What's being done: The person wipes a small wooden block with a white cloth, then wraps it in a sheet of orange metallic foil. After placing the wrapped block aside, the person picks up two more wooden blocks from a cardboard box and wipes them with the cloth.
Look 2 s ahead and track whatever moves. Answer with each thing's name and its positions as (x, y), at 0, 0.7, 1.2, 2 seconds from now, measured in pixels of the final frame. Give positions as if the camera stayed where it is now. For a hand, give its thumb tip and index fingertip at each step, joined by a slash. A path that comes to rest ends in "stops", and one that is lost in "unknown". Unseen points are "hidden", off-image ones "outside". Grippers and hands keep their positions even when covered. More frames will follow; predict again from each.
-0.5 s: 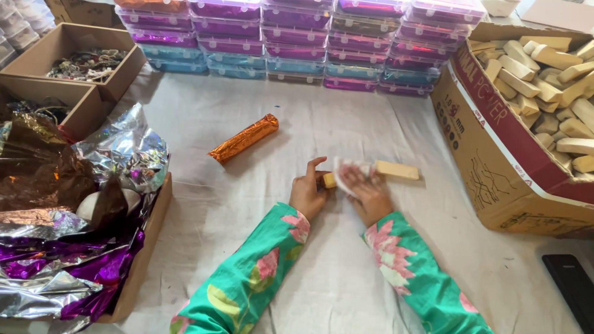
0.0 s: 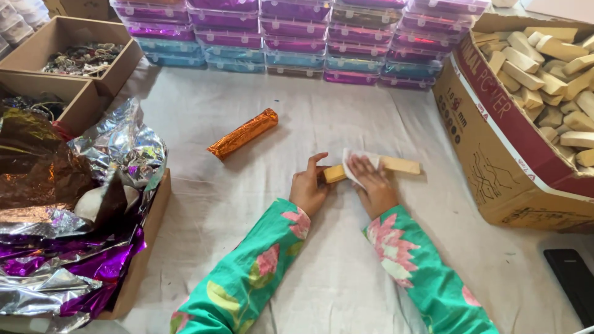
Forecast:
white cloth: (358, 165) (347, 173) (339, 175) (347, 176)
small wooden block: (338, 173) (334, 177) (362, 168) hidden
left hand: (331, 184)/(326, 153) (324, 185)/(330, 152) (327, 191)/(323, 154) (337, 189)/(331, 170)
right hand: (353, 188)/(346, 165) (354, 185)/(347, 166) (343, 197)/(332, 177) (348, 193)/(341, 175)

